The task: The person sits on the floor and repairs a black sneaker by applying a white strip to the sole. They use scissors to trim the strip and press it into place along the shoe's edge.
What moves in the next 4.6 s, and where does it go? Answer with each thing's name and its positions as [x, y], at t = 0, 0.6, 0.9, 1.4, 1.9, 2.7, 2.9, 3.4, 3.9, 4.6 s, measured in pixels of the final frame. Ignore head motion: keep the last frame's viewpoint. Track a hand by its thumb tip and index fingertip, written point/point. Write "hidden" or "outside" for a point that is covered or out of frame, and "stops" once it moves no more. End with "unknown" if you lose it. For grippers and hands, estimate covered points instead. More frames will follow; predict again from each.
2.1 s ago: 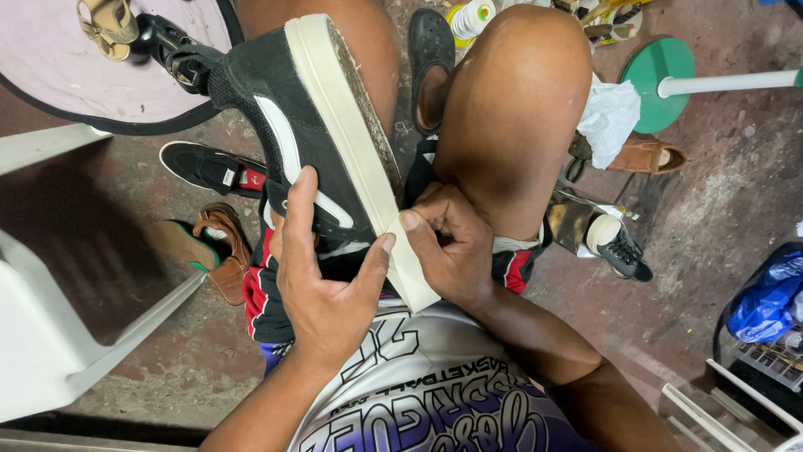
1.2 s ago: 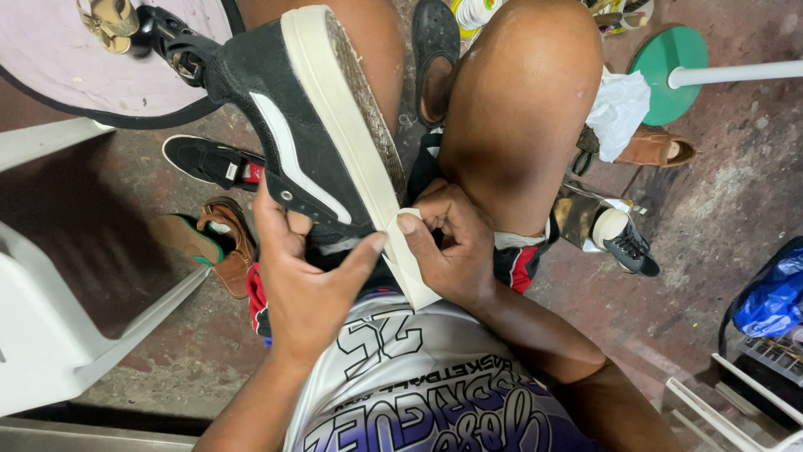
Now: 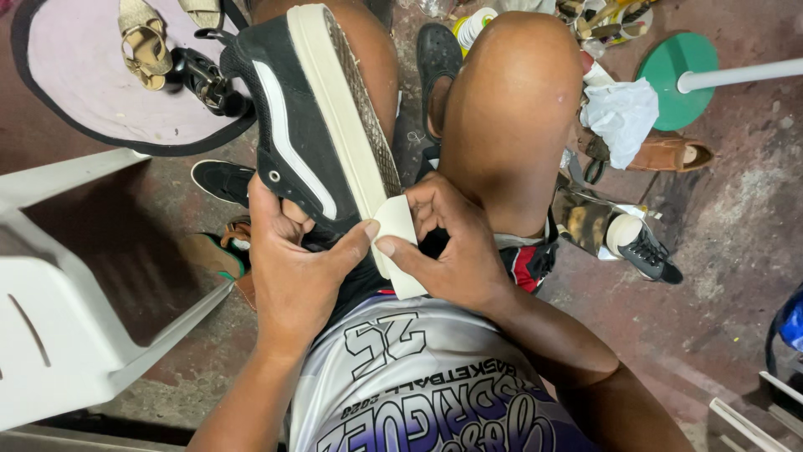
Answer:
black Vans sneaker with white sole: [314, 136] [356, 95] [408, 74] [462, 94] [480, 112] [521, 102] [515, 102] [496, 119] [507, 115] [506, 115]
white rubber strip: [399, 241] [443, 218] [478, 217] [506, 216] [542, 242] [596, 217] [595, 212] [581, 192] [591, 199] [597, 205]
left hand: [371, 225]/[303, 153] [418, 205]/[348, 112] [462, 208]/[390, 104] [498, 220]/[448, 98] [485, 236]/[561, 202] [553, 218]/[597, 141] [559, 218]/[598, 131] [513, 207]/[559, 136] [522, 204]/[552, 130] [531, 201]/[554, 130]
right hand: [385, 242]/[402, 213] [425, 220]/[457, 169] [461, 214]/[532, 115] [506, 212]/[513, 117] [554, 212]/[517, 146] [598, 163]/[542, 128] [594, 160]/[537, 156] [614, 194]/[596, 193] [628, 201]/[612, 224] [620, 207]/[613, 223]

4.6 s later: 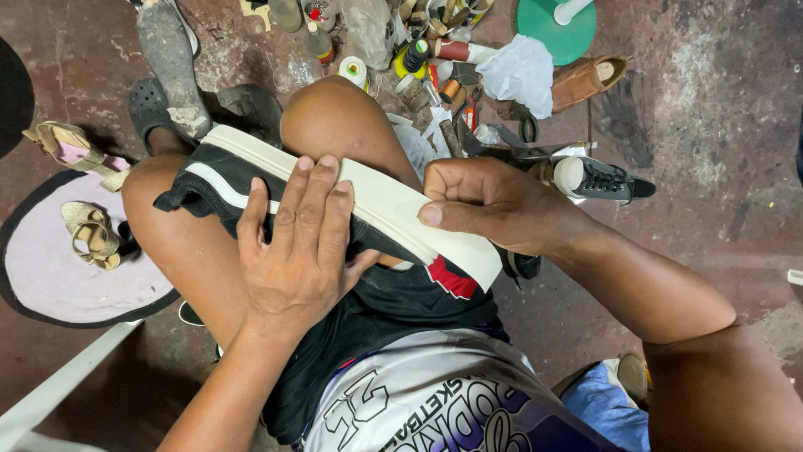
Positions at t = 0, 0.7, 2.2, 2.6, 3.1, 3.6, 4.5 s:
black Vans sneaker with white sole: [286, 198] [331, 197] [305, 229] [309, 257] [320, 281] [315, 268] [319, 252]
white rubber strip: [418, 217] [415, 184] [293, 150] [297, 183] [317, 209] [309, 194] [301, 187]
left hand: [378, 237]/[339, 183] [383, 224]/[314, 148] [310, 207]/[310, 181] [317, 241]/[318, 216] [326, 266]/[296, 234] [280, 255]/[303, 239] [286, 244]/[307, 235]
right hand: [424, 215]/[440, 224] [431, 206]/[427, 198] [319, 177]/[293, 148] [327, 224]/[296, 182] [339, 252]/[309, 214] [339, 226]/[318, 192] [333, 214]/[317, 187]

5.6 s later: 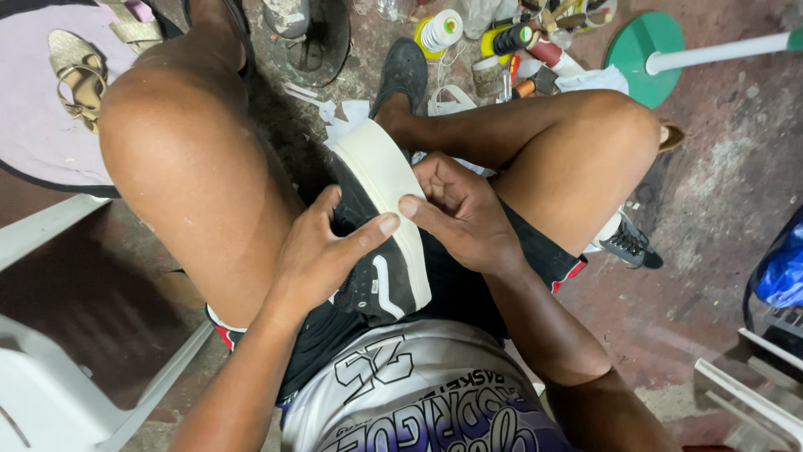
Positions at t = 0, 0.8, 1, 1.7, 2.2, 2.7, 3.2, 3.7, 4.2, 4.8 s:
black Vans sneaker with white sole: [374, 232] [418, 237] [419, 239] [428, 240] [419, 243] [417, 242] [411, 240] [409, 253] [410, 259] [404, 257]
white rubber strip: [380, 163] [405, 146] [410, 149] [427, 166] [411, 160] [397, 150] [400, 140] [410, 139] [454, 136] [434, 136]
left hand: [394, 218]/[333, 183] [358, 244]/[369, 223] [357, 238]/[370, 223] [382, 234]/[386, 217] [371, 223]/[378, 223] [365, 220]/[374, 219] [361, 222]/[382, 202] [357, 228]/[382, 213] [359, 219]/[393, 198] [357, 220]/[390, 199]
right hand: [405, 202]/[405, 193] [461, 184]/[434, 161] [461, 182]/[443, 158] [463, 179]/[431, 172] [456, 181]/[425, 174] [454, 186]/[417, 180] [448, 198]/[428, 167] [457, 211]/[458, 146] [494, 152]/[481, 115] [498, 115]/[477, 107]

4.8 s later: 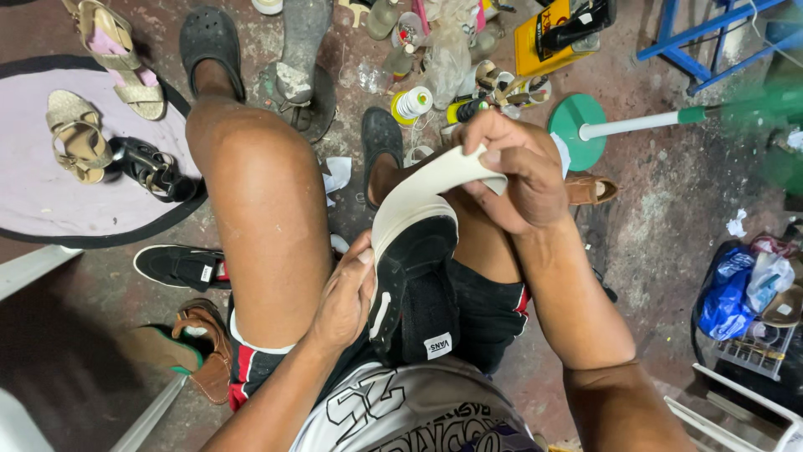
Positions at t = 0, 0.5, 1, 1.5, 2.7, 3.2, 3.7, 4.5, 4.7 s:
black Vans sneaker with white sole: [414, 279] [418, 282] [417, 274] [415, 262] [404, 274] [416, 273] [423, 277] [404, 278] [395, 281]
white rubber strip: [439, 173] [423, 198] [414, 191] [405, 172] [388, 175] [395, 184] [404, 189] [403, 178] [405, 184]
left hand: [373, 248]/[398, 230] [376, 255]/[396, 243] [374, 251]/[393, 243] [365, 245]/[383, 229] [352, 257]/[361, 257] [365, 261]/[367, 263] [373, 266]/[373, 270] [362, 264]/[352, 221] [355, 264]/[355, 239]
right hand: [492, 155]/[476, 149] [476, 209]/[466, 185] [461, 216]/[453, 195] [455, 213]/[428, 196] [447, 229]/[416, 209] [451, 229]/[425, 219] [455, 231]/[431, 224] [454, 230]/[440, 217] [448, 238]/[447, 222]

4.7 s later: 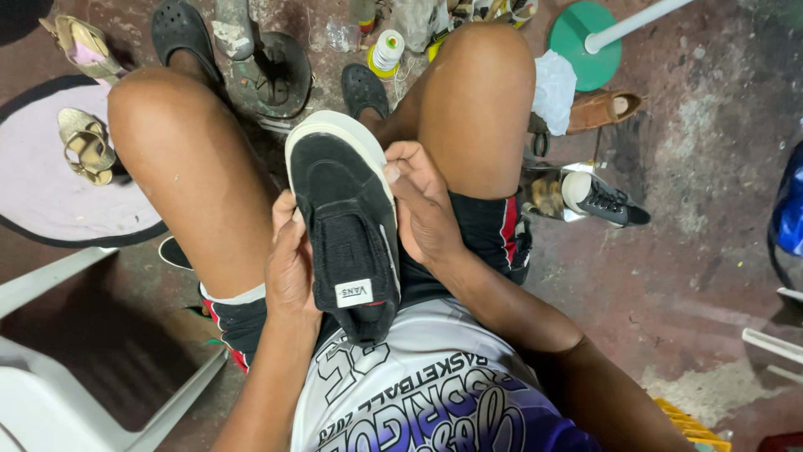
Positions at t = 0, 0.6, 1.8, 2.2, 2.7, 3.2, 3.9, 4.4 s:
black Vans sneaker with white sole: [345, 226] [336, 220] [324, 239] [337, 224] [383, 227] [387, 226] [375, 226] [353, 233]
white rubber strip: [336, 123] [334, 124] [301, 157] [330, 128] [341, 146] [365, 150] [345, 152] [289, 164]
left hand: [301, 214]/[302, 191] [247, 242]/[299, 194] [224, 238]/[285, 209] [236, 235]/[298, 201] [319, 243]/[317, 234] [342, 221]/[335, 196] [326, 221]/[323, 208] [299, 246]/[274, 233]
right hand: [390, 173]/[390, 158] [374, 166]/[382, 166] [332, 200]/[351, 191] [374, 166]/[367, 179] [391, 183]/[371, 164] [363, 206]/[348, 185] [357, 203]/[342, 181] [352, 203]/[340, 192]

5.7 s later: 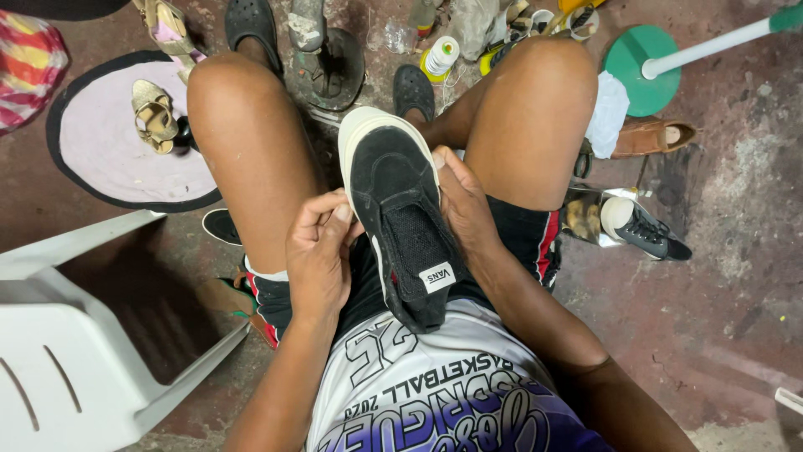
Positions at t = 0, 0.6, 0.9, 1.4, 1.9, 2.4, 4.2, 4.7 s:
black Vans sneaker with white sole: [401, 216] [399, 217] [394, 215] [373, 227] [384, 224] [388, 222] hidden [425, 115]
white rubber strip: [360, 117] [390, 116] [386, 110] [357, 121] [355, 123] [359, 121] [500, 185] [552, 173]
left hand: [342, 210]/[348, 200] [347, 203]/[382, 186] [348, 196]/[391, 191] [333, 202]/[378, 197] [338, 207]/[343, 192] [335, 205]/[355, 182] unknown
right hand: [438, 157]/[425, 164] [447, 165]/[447, 156] [442, 165]/[446, 162] [421, 195]/[416, 173] [424, 195]/[431, 187] [433, 182]/[429, 181] [507, 208]/[507, 192] [576, 208]/[562, 169]

